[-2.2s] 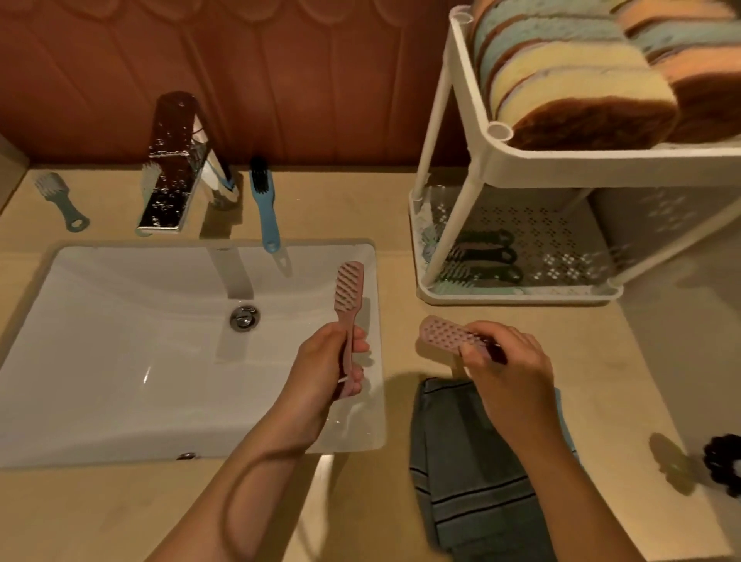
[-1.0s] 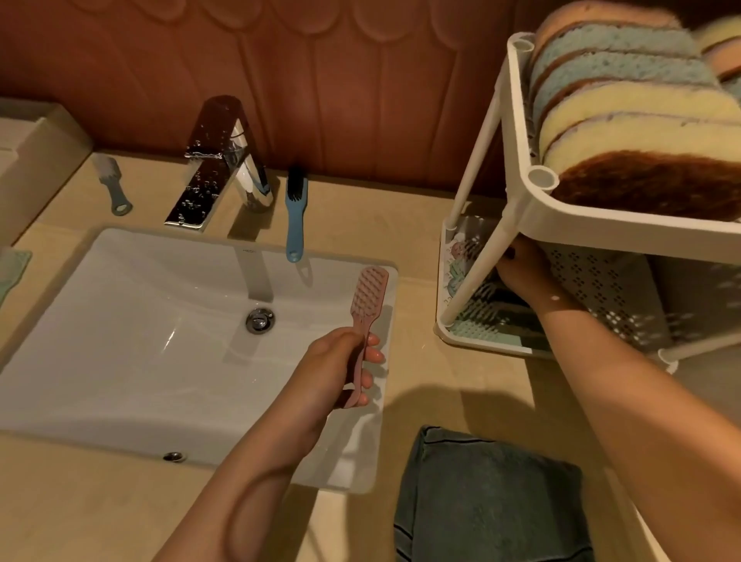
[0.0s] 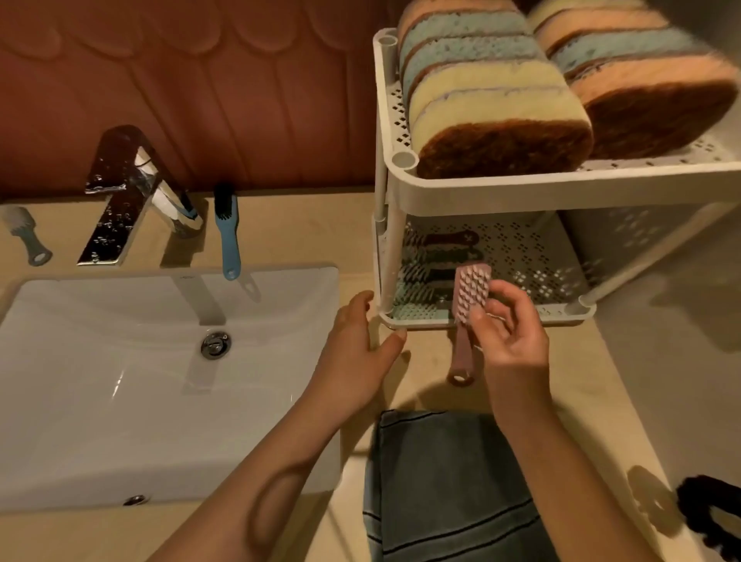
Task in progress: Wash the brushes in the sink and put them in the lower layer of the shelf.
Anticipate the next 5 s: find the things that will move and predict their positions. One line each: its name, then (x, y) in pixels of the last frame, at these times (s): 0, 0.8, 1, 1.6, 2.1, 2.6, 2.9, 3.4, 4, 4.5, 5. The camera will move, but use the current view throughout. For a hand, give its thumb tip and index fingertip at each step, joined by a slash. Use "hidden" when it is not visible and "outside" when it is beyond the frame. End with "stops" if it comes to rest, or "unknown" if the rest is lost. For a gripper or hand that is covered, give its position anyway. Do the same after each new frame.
pink scrub brush: (467, 321) (481, 302) (481, 306) (483, 314) stops
mint green scrub brush: (110, 224) (110, 224) (110, 224) (110, 224) (110, 224) (110, 224) (106, 229) (95, 245) (65, 272) (96, 350) (167, 401)
gray-blue scrub brush: (28, 236) (28, 236) (28, 236) (28, 236) (28, 236) (28, 236) (26, 236) (33, 255) (35, 264) (1, 369) (105, 391)
left hand: (404, 324)/(379, 282) (398, 267)/(383, 289) (393, 268)/(383, 287) (355, 356)/(360, 355) (124, 381)/(141, 382) outside/(13, 302) (8, 277)/(17, 251) (22, 286)/(14, 291) (19, 274)/(18, 280) outside (83, 394)/(96, 411)
right hand: (471, 307)/(483, 281) (476, 295)/(463, 288) (473, 299)/(463, 297) (384, 344)/(380, 328) (172, 376)/(177, 357) (59, 312)/(62, 279) (85, 285)/(93, 251) (81, 278)/(78, 278) (71, 293)/(60, 286) (130, 364)/(105, 359) (228, 385)/(194, 399)

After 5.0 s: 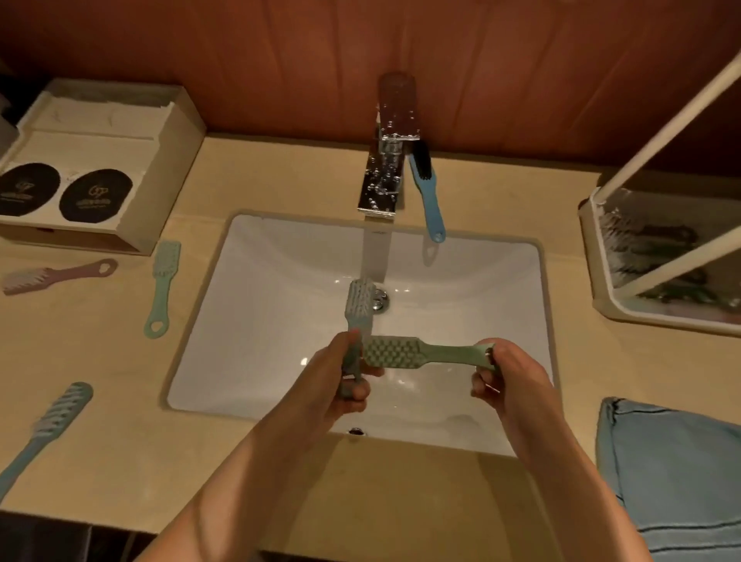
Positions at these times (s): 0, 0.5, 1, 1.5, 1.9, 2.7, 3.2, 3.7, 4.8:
mint green scrub brush: (427, 353) (576, 372) (687, 380) outside (702, 276) (718, 275) outside outside hidden
gray-blue scrub brush: (355, 333) (498, 330) (609, 327) (607, 313) (602, 317) (625, 337) (717, 346) outside outside
left hand: (360, 334)/(377, 352) (540, 355)/(518, 362) (647, 350)/(629, 357) (601, 325)/(629, 334) (592, 324)/(624, 331) (605, 343)/(635, 356) (664, 365)/(668, 390) (735, 253)/(713, 241) (724, 252)/(691, 241)
right hand: (494, 349)/(470, 357) (614, 374)/(583, 346) (672, 375)/(652, 355) outside (709, 274)/(698, 265) (727, 283)/(709, 268) (696, 321)/outside outside (704, 265)/(684, 253)

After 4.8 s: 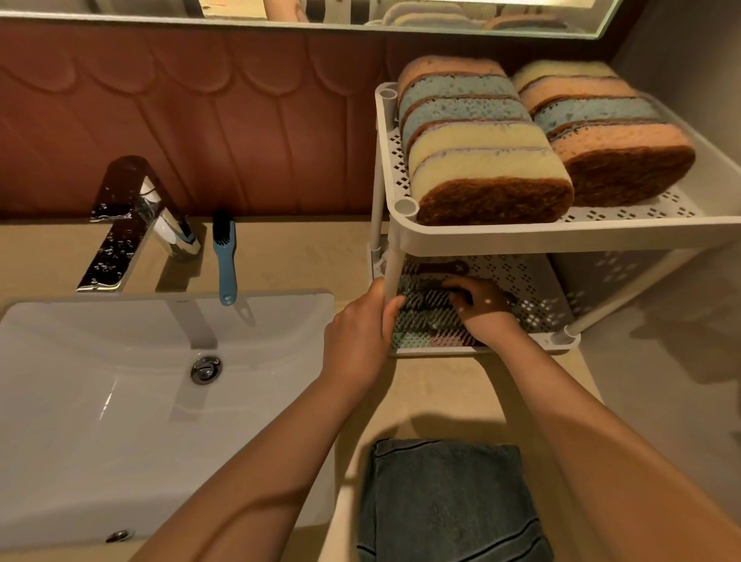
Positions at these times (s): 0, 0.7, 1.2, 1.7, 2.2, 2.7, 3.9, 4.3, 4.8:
mint green scrub brush: hidden outside outside outside outside outside (102, 432) (208, 418) (388, 386)
gray-blue scrub brush: hidden hidden outside outside outside outside outside (28, 490) (250, 440)
left hand: (399, 290)/(391, 282) (289, 409)/(294, 393) outside/(24, 466) outside outside outside (27, 405)/(42, 406) (166, 399)/(166, 398) (280, 364)/(286, 367)
right hand: (452, 295)/(442, 286) (319, 372)/(309, 372) (40, 476)/(28, 479) outside outside outside (156, 438)/(157, 417) (162, 427)/(202, 390) (378, 391)/(377, 367)

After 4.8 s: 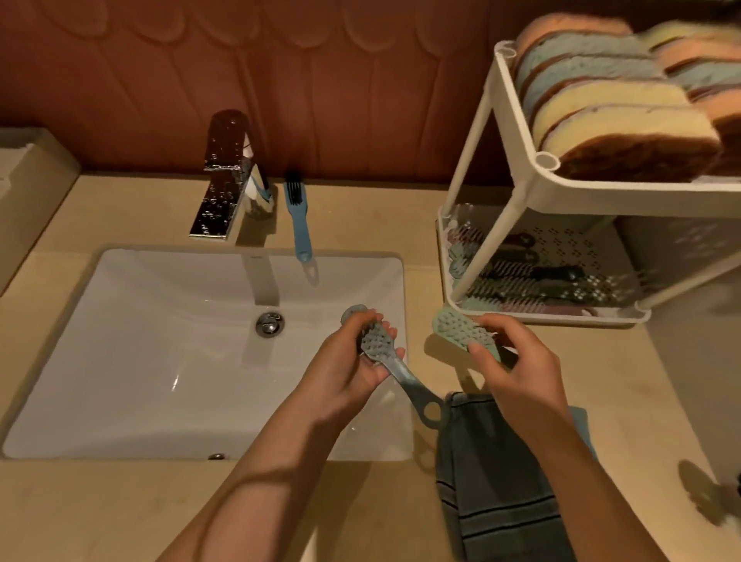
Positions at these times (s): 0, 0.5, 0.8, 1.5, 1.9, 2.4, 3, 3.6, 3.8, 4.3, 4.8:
mint green scrub brush: (480, 340) (545, 280) (532, 251) (518, 251) (542, 252) (542, 252) hidden hidden hidden hidden hidden
gray-blue scrub brush: (394, 366) (433, 320) (437, 323) (433, 343) (483, 339) (546, 303) hidden hidden hidden (533, 240) (533, 240)
left hand: (379, 313)/(388, 316) (377, 285)/(401, 280) (379, 292)/(400, 290) (378, 309)/(398, 306) (437, 307)/(441, 307) (495, 270)/(463, 244) (493, 256)/(481, 255) (501, 258)/(469, 250) (493, 258)/(468, 246) (493, 273)/(480, 251) (366, 384)/(367, 382)
right hand: (470, 344)/(470, 321) (544, 286)/(545, 272) (532, 252)/(530, 245) (518, 247)/(515, 235) (476, 294)/(463, 289) (522, 303)/(517, 277) (554, 228)/(559, 218) (522, 223)/(524, 219) (522, 227)/(523, 221) (524, 293)/(514, 285) (398, 363)/(382, 358)

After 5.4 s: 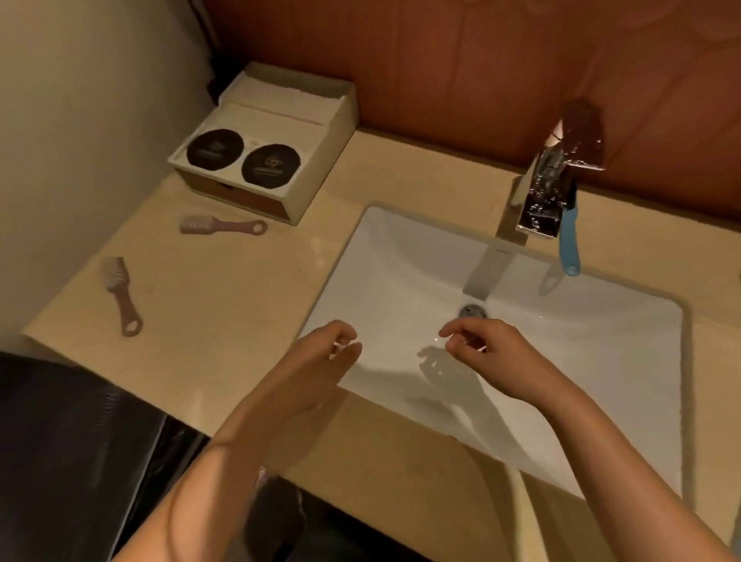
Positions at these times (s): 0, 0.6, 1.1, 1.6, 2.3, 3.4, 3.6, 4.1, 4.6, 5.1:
pink scrub brush: (223, 226) (223, 226) (221, 225) (230, 228) (265, 258) (592, 410) (696, 438) outside outside outside
pink scrub brush: (123, 297) (90, 276) (96, 283) (101, 285) (122, 276) (596, 339) (731, 360) outside outside outside
left hand: (355, 339)/(358, 339) (138, 291)/(115, 283) (130, 305)/(110, 317) (132, 306)/(119, 324) (187, 304)/(170, 308) (573, 366)/(564, 374) (686, 387)/(665, 382) outside outside outside
right hand: (447, 337)/(434, 333) (281, 251)/(277, 245) (250, 230)/(245, 235) (242, 240)/(246, 232) (289, 253)/(288, 260) (616, 439)/(602, 443) (700, 455)/(691, 454) outside outside outside

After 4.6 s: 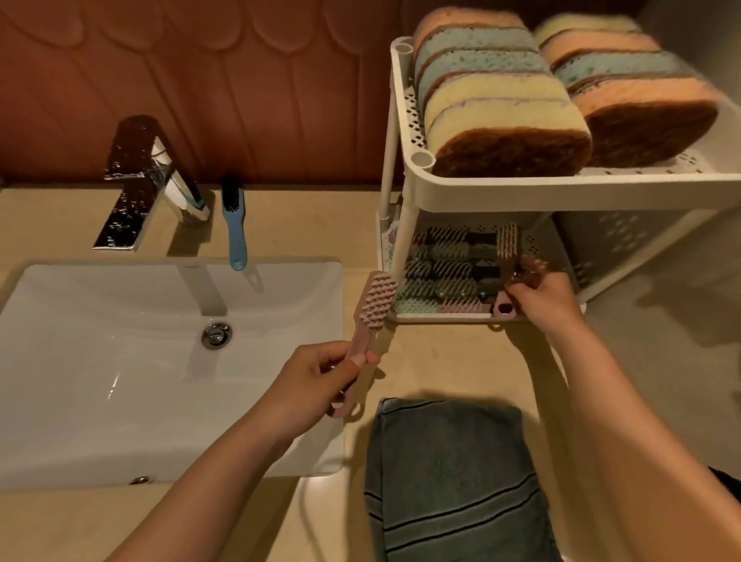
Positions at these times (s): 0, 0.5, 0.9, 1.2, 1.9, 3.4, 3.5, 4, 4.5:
pink scrub brush: (506, 271) (485, 272) (482, 268) (482, 268) (482, 268) (482, 268) hidden hidden hidden
pink scrub brush: (362, 340) (349, 352) (376, 347) (410, 337) (516, 268) (455, 274) hidden hidden hidden
blue brush with black bristles: (235, 224) (235, 224) (235, 224) (235, 224) (235, 224) (235, 224) (235, 224) (234, 227) (218, 256)
left hand: (362, 349)/(383, 358) (352, 362)/(373, 369) (378, 359)/(396, 371) (411, 353)/(408, 379) (409, 253)/(400, 250) (220, 356)/(227, 364) (188, 349)/(202, 355) (105, 331)/(124, 337) (116, 327)/(135, 335)
right hand: (507, 278)/(510, 257) (482, 284)/(486, 266) (428, 314)/(419, 287) (418, 328)/(443, 285) (527, 242)/(532, 238) (269, 317)/(262, 325) (247, 303)/(241, 312) (235, 260)/(228, 274) (208, 293)/(192, 301)

